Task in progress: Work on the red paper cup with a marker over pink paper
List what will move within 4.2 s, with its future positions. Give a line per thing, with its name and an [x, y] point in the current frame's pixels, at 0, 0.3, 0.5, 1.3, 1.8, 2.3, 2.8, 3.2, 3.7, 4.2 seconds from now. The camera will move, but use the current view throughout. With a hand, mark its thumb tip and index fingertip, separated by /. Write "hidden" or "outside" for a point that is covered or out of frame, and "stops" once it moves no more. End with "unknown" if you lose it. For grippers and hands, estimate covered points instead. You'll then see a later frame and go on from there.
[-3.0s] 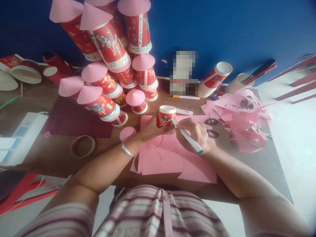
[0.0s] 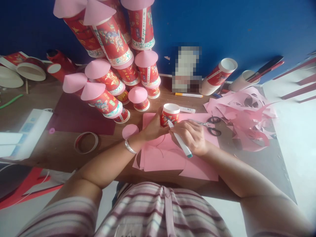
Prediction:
white marker with teal end: [180, 140] [182, 139] [183, 138] [187, 136] [188, 135] [188, 134] [188, 134] [210, 116] [195, 129] [195, 129]
left hand: [182, 130]/[171, 112] [181, 128]/[171, 113] [180, 127]/[171, 112] [178, 125]/[171, 114] [177, 125]/[173, 111] [177, 125]/[172, 111] [175, 125]/[172, 113] [172, 120]/[169, 114] stops
right hand: [172, 130]/[168, 132] [173, 129]/[169, 130] [174, 128]/[170, 130] [179, 124]/[175, 127] [180, 123]/[177, 126] [180, 123]/[176, 125] [180, 123]/[176, 126] [193, 112]/[192, 113] [181, 122]/[181, 121] [181, 121]/[180, 121]

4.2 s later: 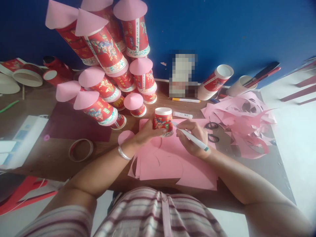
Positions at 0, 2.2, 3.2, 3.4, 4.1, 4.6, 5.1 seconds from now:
white marker with teal end: [192, 138] [182, 133] [173, 142] [178, 140] [180, 146] [184, 148] [181, 144]
left hand: [169, 130]/[167, 122] [161, 128]/[165, 116] [173, 131]/[167, 118] [166, 124]/[166, 112] [174, 132]/[167, 118] [175, 133]/[168, 118] [176, 134]/[167, 120]
right hand: [177, 129]/[176, 129] [174, 131]/[172, 126] [170, 141]/[167, 147] [175, 136]/[169, 141] [173, 140]/[164, 142] [174, 136]/[168, 135] [176, 136]/[168, 133]

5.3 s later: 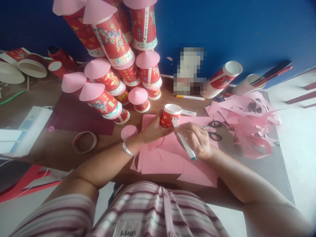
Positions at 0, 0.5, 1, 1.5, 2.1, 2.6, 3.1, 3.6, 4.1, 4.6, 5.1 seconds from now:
white marker with teal end: [184, 140] [184, 144] [188, 143] [186, 141] [188, 140] [193, 139] [194, 139] [196, 138] [197, 138] [192, 146] [182, 145]
left hand: [180, 130]/[171, 116] [179, 129]/[170, 115] [179, 129]/[171, 115] [179, 130]/[171, 115] [179, 130]/[173, 114] [173, 129]/[171, 120] [171, 128]/[175, 121] [169, 127]/[173, 122] [170, 127]/[172, 119] [171, 127]/[173, 114] [174, 131]/[172, 114]
right hand: [180, 133]/[171, 130] [178, 133]/[170, 131] [179, 131]/[173, 131] [179, 132]/[172, 130] [180, 130]/[175, 127] [183, 128]/[178, 126] [185, 127]/[181, 121] [184, 125]/[182, 123] [183, 129]/[180, 129] [180, 134]/[176, 134] [176, 137]/[168, 133]

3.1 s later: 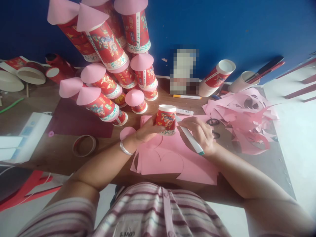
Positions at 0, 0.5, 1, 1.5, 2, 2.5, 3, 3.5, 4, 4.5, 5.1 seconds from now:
white marker with teal end: [190, 138] [192, 136] [193, 136] [189, 145] [178, 144] [178, 144] [180, 142] [185, 139] [186, 138] [188, 143] [178, 144]
left hand: [167, 128]/[172, 121] [166, 127]/[170, 122] [167, 127]/[169, 119] [168, 127]/[170, 114] [171, 131]/[169, 114] [172, 130]/[169, 114] [170, 129]/[168, 115] [167, 125]/[167, 117] [168, 124]/[168, 117] [168, 125]/[169, 116] [173, 129]/[168, 114]
right hand: [181, 126]/[176, 120] [180, 125]/[177, 122] [179, 129]/[176, 129] [176, 134]/[172, 134] [172, 137]/[164, 133] [174, 136]/[164, 133] [176, 135]/[166, 131] [178, 131]/[170, 127] [178, 129]/[172, 127] [177, 133]/[172, 131] [174, 137]/[167, 135]

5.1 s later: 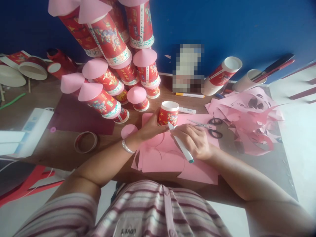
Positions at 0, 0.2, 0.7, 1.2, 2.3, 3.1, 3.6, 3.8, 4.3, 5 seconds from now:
white marker with teal end: [181, 143] [181, 142] [181, 142] [187, 146] [186, 137] [183, 138] [182, 138] [182, 139] [181, 142] [181, 145]
right hand: [176, 136]/[169, 134] [178, 135]/[168, 132] [176, 135]/[167, 133] [180, 134]/[171, 134] [178, 132]/[173, 128] [177, 131]/[172, 130] [176, 130]/[171, 128] [177, 130]/[171, 128] [175, 134]/[170, 132] [175, 136]/[170, 136]

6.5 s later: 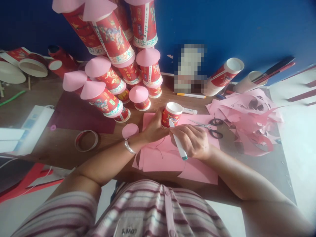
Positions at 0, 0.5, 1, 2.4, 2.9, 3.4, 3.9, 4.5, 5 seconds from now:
white marker with teal end: [178, 140] [181, 138] [184, 138] [194, 135] [194, 124] [191, 123] [186, 132] [180, 136] [197, 137]
left hand: [182, 128]/[172, 112] [179, 125]/[169, 111] [179, 125]/[170, 110] [175, 121]/[171, 109] [171, 118]/[172, 104] [168, 114]/[172, 103] [170, 117]/[175, 109] [178, 128]/[175, 116] [170, 123]/[174, 113]
right hand: [170, 133]/[166, 130] [175, 130]/[172, 130] [179, 129]/[173, 127] [187, 127]/[180, 124] [188, 121]/[182, 115] [183, 123]/[182, 117] [182, 128]/[176, 126] [179, 135]/[172, 138] [188, 131]/[188, 128]

